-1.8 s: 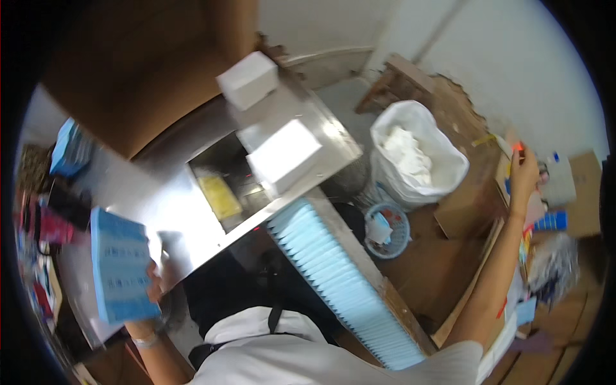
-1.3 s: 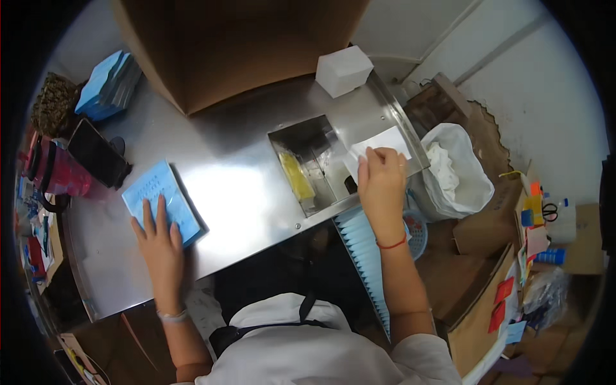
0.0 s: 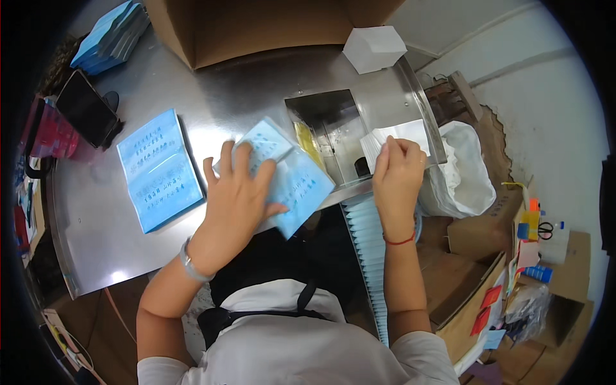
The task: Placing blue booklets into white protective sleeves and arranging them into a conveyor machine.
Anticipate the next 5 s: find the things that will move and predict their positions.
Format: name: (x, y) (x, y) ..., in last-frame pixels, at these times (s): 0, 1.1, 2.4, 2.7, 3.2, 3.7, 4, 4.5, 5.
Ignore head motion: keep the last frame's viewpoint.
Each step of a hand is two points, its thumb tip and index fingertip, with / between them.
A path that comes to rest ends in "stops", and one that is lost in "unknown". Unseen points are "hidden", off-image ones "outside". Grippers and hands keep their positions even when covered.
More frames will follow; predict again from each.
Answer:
blue printed sleeve: (281, 177) (341, 147) hidden hidden hidden hidden hidden hidden hidden
blue printed sleeve: hidden hidden (293, 169) (295, 171) (344, 145) (344, 145) hidden hidden hidden
blue printed sleeve: hidden hidden hidden hidden hidden (285, 179) (282, 181) (283, 177) (303, 172)
left hand: (280, 205)/(274, 175) (182, 178)/(155, 151) (294, 202)/(277, 170) (272, 201)/(291, 161) (213, 192)/(182, 153) (285, 202)/(283, 187) (259, 205)/(260, 181) (290, 192)/(281, 161) (286, 201)/(308, 167)
right hand: (385, 150)/(390, 137) (384, 147)/(392, 138) (394, 159)/(394, 141) (295, 203)/(287, 188) (380, 154)/(386, 144) (396, 161)/(397, 139) (285, 204)/(280, 185) (377, 157)/(381, 141) (307, 173)/(300, 165)

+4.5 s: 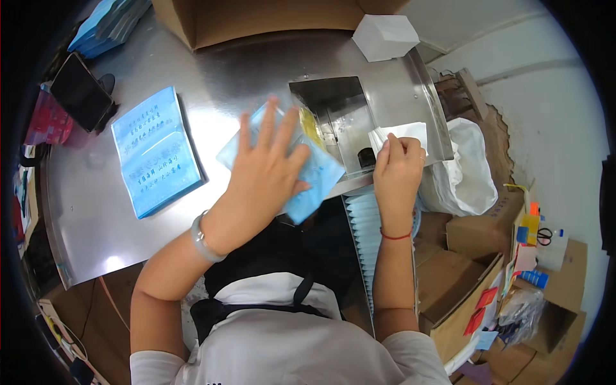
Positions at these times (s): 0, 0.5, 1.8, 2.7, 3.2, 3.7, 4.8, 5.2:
stack of white tissues: (385, 38) (385, 38) (385, 38) (385, 38) (385, 38) (382, 31) (410, 134) (410, 134)
blue printed sleeve: (284, 164) (306, 159) hidden hidden hidden hidden hidden hidden
blue printed sleeve: hidden hidden (287, 166) (312, 155) (350, 132) (350, 132) hidden hidden
blue printed sleeve: hidden hidden hidden hidden hidden hidden (279, 152) (289, 162)
left hand: (291, 180)/(283, 147) (286, 189)/(312, 155) (284, 205)/(279, 183) (308, 204)/(336, 168) (148, 157)/(125, 130) (168, 175)/(143, 141) (280, 198)/(280, 180) (292, 186)/(288, 147)
right hand: (383, 149)/(388, 132) (309, 161)/(302, 152) (352, 161)/(352, 144) (312, 160)/(311, 146) (405, 117)/(415, 116) (397, 22)/(411, 17) (301, 175)/(295, 158) (394, 136)/(400, 124)

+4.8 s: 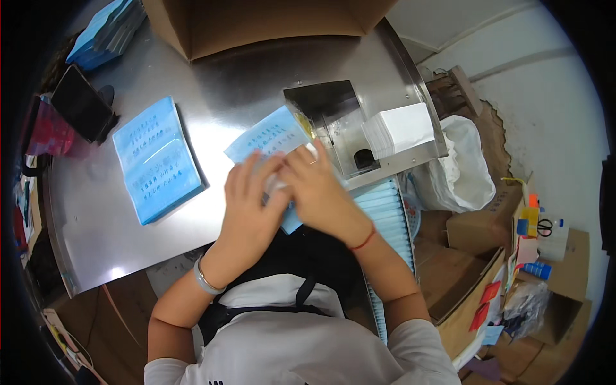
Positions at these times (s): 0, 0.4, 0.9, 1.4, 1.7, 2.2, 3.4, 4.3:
blue printed sleeve: (276, 159) (287, 167) (299, 175) (306, 175) (289, 168) (285, 169) (347, 136) hidden
folded white tissue: hidden hidden (400, 121) (303, 169) (460, 143) hidden hidden hidden
left hand: (279, 203)/(278, 186) (290, 191)/(284, 153) (282, 202)/(281, 173) (285, 199)/(308, 154) (268, 195)/(277, 169) (268, 199)/(272, 173) (156, 173)/(140, 153) (272, 204)/(283, 184)
right hand: (298, 180)/(291, 164) (387, 138)/(393, 125) (402, 142)/(403, 122) (320, 169)/(312, 154) (441, 148)/(460, 132) (393, 136)/(398, 124) (392, 140)/(397, 130) (329, 168)/(320, 153)

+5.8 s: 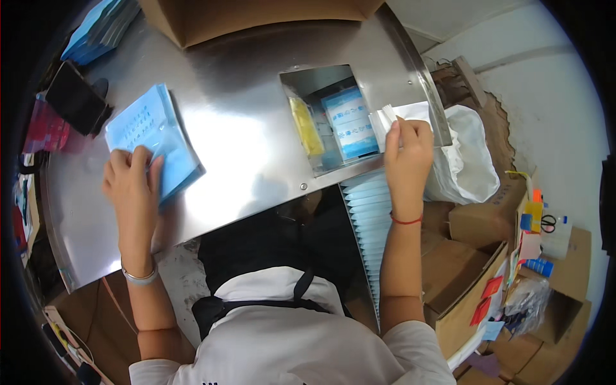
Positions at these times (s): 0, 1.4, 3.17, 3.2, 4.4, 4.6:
blue printed sleeve: (149, 137) (293, 163) hidden hidden hidden hidden
blue printed sleeve: hidden hidden (283, 159) (282, 157) (283, 160) (299, 133)
left hand: (160, 160)/(146, 154) (267, 188)/(273, 151) (269, 185)/(279, 160) (270, 185)/(276, 157) (259, 188)/(278, 149) (302, 193)/(336, 164)
right hand: (392, 129)/(395, 118) (352, 170)/(343, 149) (381, 134)/(386, 122) (378, 133)/(384, 121) (293, 187)/(282, 173) (308, 137)/(305, 135)

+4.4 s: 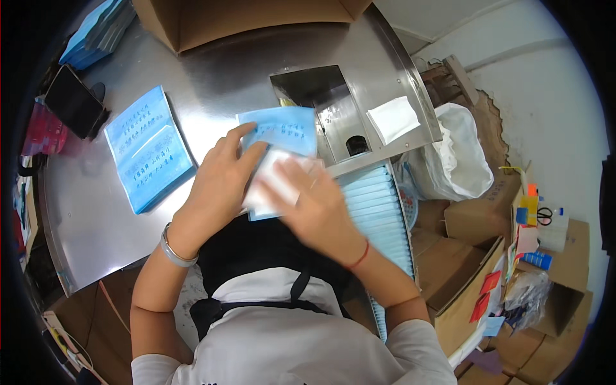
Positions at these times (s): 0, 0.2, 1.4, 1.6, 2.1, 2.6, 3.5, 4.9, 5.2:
blue printed sleeve: (279, 159) (295, 131) (319, 129) (319, 129) (319, 129) hidden hidden hidden hidden
blue printed sleeve: hidden hidden (262, 163) (267, 159) (283, 160) (281, 158) (273, 151) hidden hidden
left hand: (256, 186)/(274, 147) (298, 191)/(332, 161) (266, 183)/(249, 173) (272, 182)/(255, 169) (264, 190)/(269, 171) (260, 188)/(268, 171) (255, 190)/(260, 159) (350, 327)/(371, 327) (367, 330)/(391, 313)
right hand: (289, 185)/(278, 171) (304, 135)/(301, 134) (374, 120)/(385, 111) (386, 127)/(392, 117) (424, 121)/(428, 99) (395, 108)/(410, 103) (321, 182)/(309, 158) (396, 321)/(410, 336) (396, 318)/(410, 334)

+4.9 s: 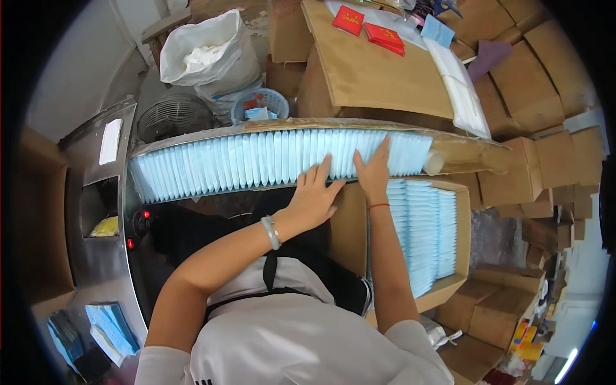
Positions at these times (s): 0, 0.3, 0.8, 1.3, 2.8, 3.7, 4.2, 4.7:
long row of blue tissue packs: (313, 155) (313, 155) (313, 155) (308, 158) (382, 243) hidden hidden hidden
small bunch of blue tissue packs: (410, 154) (410, 154) (410, 154) (410, 154) (396, 161) (283, 156) (271, 160) (268, 162)
cardboard tube: (434, 163) (434, 163) (434, 163) (434, 163) (438, 167) (323, 167) (326, 166) (328, 165)
left hand: (332, 211)/(341, 186) (340, 194)/(329, 158) (276, 193)/(283, 162) (256, 177)/(225, 151) (258, 193)/(248, 169) (256, 205)/(250, 174) (238, 192)/(204, 169) (203, 197)/(190, 176)
right hand: (357, 149)/(388, 136) (353, 148)/(386, 134) (358, 149)/(389, 138) (353, 151)/(390, 137) (422, 148)/(428, 150) (277, 164)/(307, 138) stops

